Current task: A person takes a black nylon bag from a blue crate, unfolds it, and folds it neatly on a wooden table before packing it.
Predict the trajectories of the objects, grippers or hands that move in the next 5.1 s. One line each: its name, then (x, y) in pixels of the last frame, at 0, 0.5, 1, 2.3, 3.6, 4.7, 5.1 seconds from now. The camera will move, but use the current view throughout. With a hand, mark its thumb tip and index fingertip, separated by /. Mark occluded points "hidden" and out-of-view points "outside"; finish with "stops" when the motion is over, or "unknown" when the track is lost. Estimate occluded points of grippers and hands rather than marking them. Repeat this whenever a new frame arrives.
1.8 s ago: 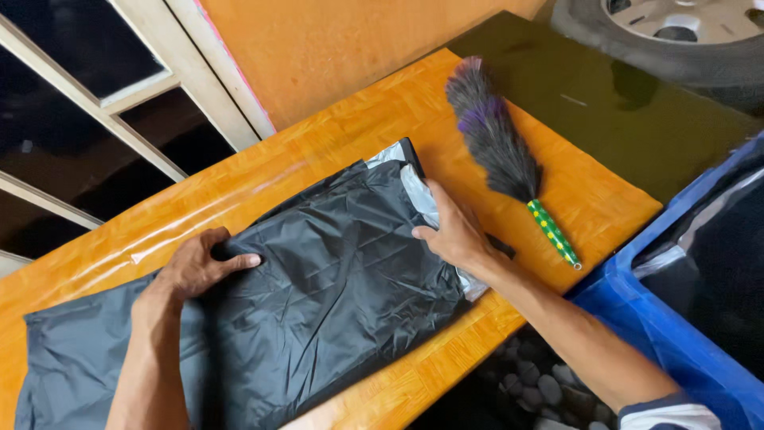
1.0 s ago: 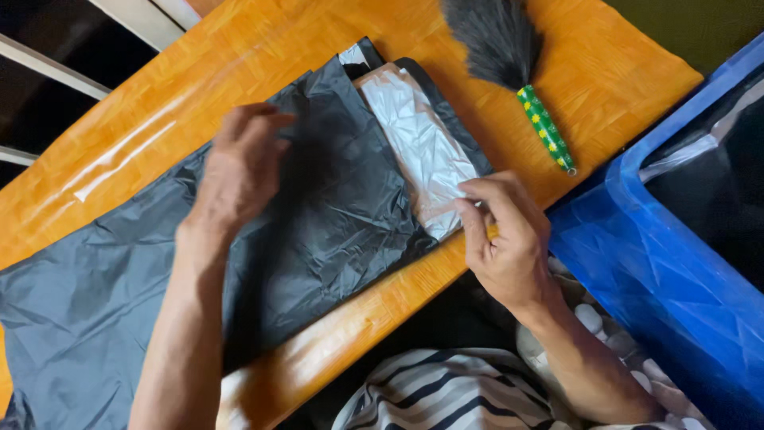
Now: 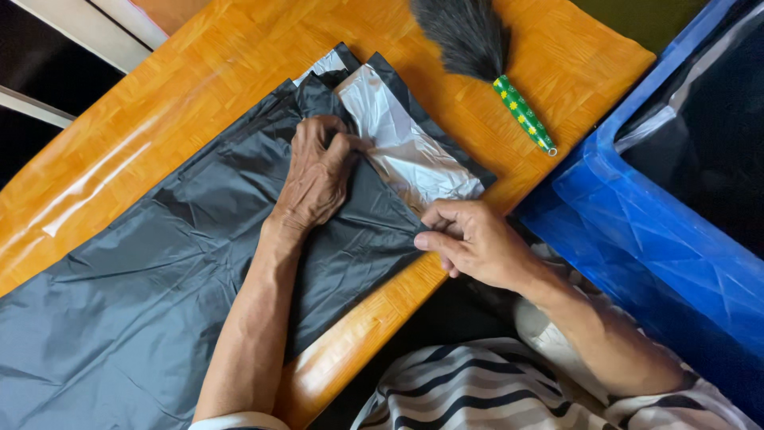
black nylon bag with silver stripe: (179, 275) (190, 264) (199, 252) (189, 257) (240, 290) (169, 323) (169, 323)
feather duster with green handle: (474, 45) (474, 45) (474, 45) (474, 45) (474, 45) (462, 36) (297, 58)
left hand: (357, 161)/(362, 158) (345, 156)/(353, 153) (363, 175)/(376, 169) (378, 169)/(379, 134) (152, 303)/(109, 255) (197, 426)/(178, 394) (210, 410)/(197, 383)
right hand: (423, 247)/(422, 243) (486, 203)/(506, 169) (409, 259)/(400, 253) (428, 243)/(432, 220) (294, 181)/(260, 129) (492, 115)/(504, 85) (402, 180)/(369, 153)

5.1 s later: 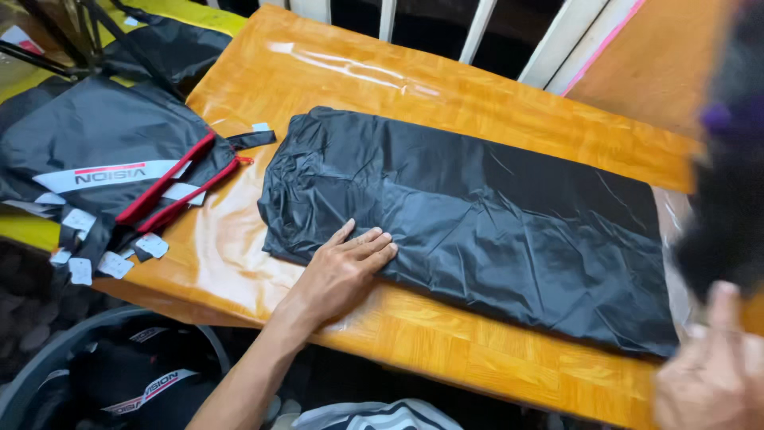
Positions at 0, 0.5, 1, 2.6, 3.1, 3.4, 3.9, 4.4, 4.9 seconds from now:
black nylon bag with silver stripe: (466, 221) (466, 221) (466, 221) (526, 219) (444, 212) (444, 219) (452, 220) stops
feather duster with green handle: (728, 215) (668, 275) (421, 175) hidden outside outside (419, 267) (763, 306) (422, 251)
left hand: (372, 276)/(395, 256) (358, 279)/(385, 260) (371, 274)/(389, 258) (313, 98)/(312, 98) (378, 142)/(362, 147) (383, 146)/(367, 149) (358, 144)/(335, 143) (380, 149)/(361, 150) (521, 309)/(532, 257)
right hand: (700, 337)/(714, 303) (657, 369)/(672, 326) (452, 260)/(431, 224) outside (737, 331)/(752, 340) (746, 375)/outside (486, 381)/(478, 338) (733, 395)/(763, 368) (523, 325)/(502, 294)

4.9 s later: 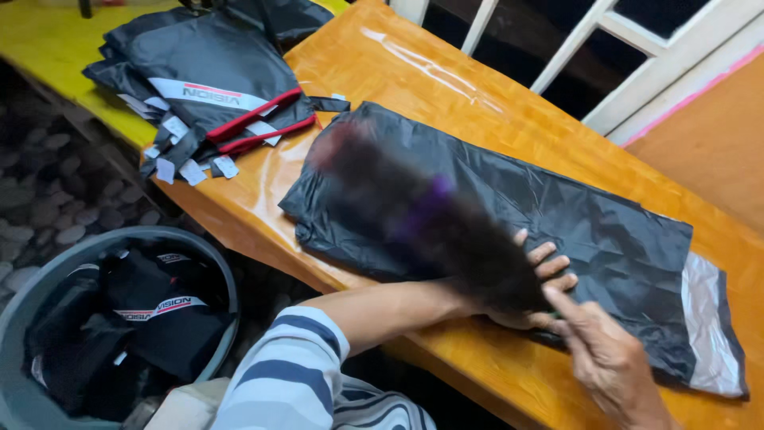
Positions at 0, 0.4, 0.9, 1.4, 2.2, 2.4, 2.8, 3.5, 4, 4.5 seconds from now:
black nylon bag with silver stripe: (507, 227) (507, 227) (507, 227) (507, 227) (514, 226) (513, 219) (510, 228) (482, 235) (467, 215) (468, 217)
feather duster with green handle: (477, 251) (469, 223) (724, 354) outside stops
left hand: (558, 331)/(583, 286) (553, 325)/(563, 281) (572, 343)/(578, 292) (527, 279)/(532, 240) (517, 269)/(524, 248) (519, 293)/(531, 255) (521, 289)/(530, 255) (474, 294)/(503, 289) (405, 226)/(451, 217) (378, 197)/(420, 182)
right hand: (565, 338)/(553, 303) (539, 273)/(523, 251) outside/(733, 423) (641, 338)/(664, 306) (536, 204)/(541, 179) (535, 202)/(541, 182) (538, 212)/(543, 212) (564, 312)/(560, 303) (639, 336)/(638, 332) (676, 355)/(660, 345)

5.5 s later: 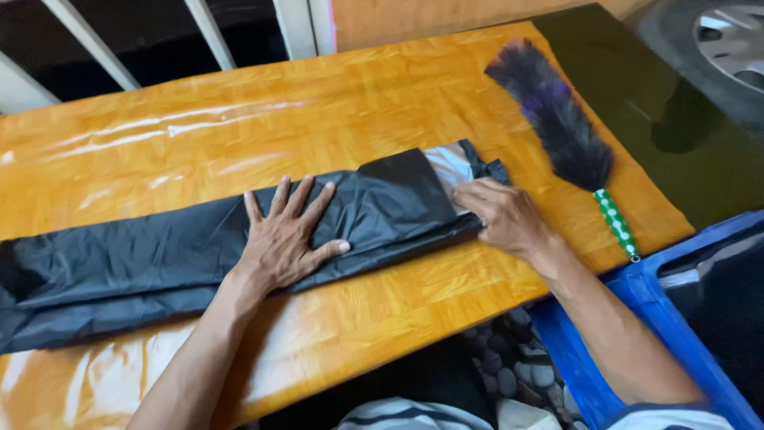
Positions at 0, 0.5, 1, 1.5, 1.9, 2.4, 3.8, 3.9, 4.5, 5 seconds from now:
black nylon bag with silver stripe: (233, 245) (243, 256) (251, 253) stops
left hand: (351, 255)/(335, 195) (355, 263)/(339, 199) (355, 260)/(337, 196) (356, 257)/(333, 192) (363, 264)/(337, 192) (358, 263)/(333, 192) (363, 264)/(330, 194) (369, 260)/(338, 194) (134, 253)/(65, 253) (139, 266)/(65, 272)
right hand: (479, 223)/(457, 211) (479, 137)/(481, 145) (442, 129)/(439, 125) (381, 167)/(408, 175) (376, 174)/(397, 153) (435, 194)/(435, 159) (406, 193)/(402, 163) (353, 218)/(339, 182) (344, 215)/(335, 181) (368, 222)/(355, 184)

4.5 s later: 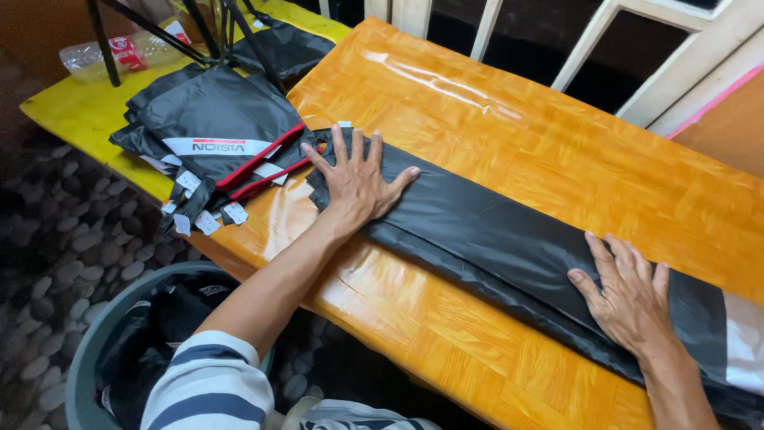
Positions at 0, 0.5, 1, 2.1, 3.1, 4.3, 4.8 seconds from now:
black nylon bag with silver stripe: (537, 263) (537, 263) (537, 263) (537, 263) (511, 275) (453, 249) (442, 241)
left hand: (420, 174)/(380, 138) (412, 184)/(368, 149) (429, 198)/(398, 155) outside/(718, 371) outside/(725, 379) (675, 391)/(704, 363) (653, 265)/(668, 277)
right hand: (576, 278)/(589, 243) (587, 301)/(602, 260) (591, 330)/(618, 290) (725, 384)/outside outside outside/(716, 424) (666, 419)/(649, 350)

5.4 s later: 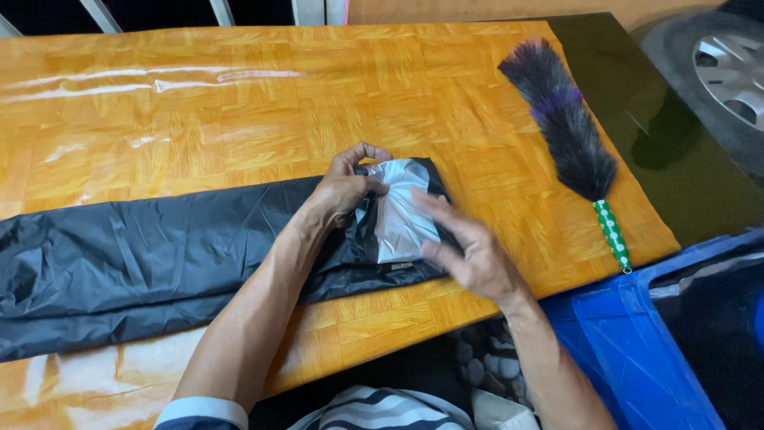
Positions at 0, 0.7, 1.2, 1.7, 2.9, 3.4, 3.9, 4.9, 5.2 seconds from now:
black nylon bag with silver stripe: (197, 260) (209, 248) (243, 242) (205, 242) (252, 250) (280, 244) (198, 263) (234, 269) (239, 265)
left hand: (390, 198)/(389, 164) (379, 198)/(397, 177) (376, 246)/(366, 189) (351, 307)/(322, 205) (338, 292)/(378, 272) (390, 280)/(419, 256) (353, 298)/(386, 277) (254, 283)/(217, 224) (229, 345)/(172, 238)
right hand: (429, 243)/(410, 205) (397, 213)/(396, 175) (367, 224)/(380, 170) (407, 217)/(398, 155) (460, 224)/(472, 224) (460, 209)/(476, 208) (422, 264)/(360, 222) (364, 221)/(366, 190) (364, 223)/(365, 191)

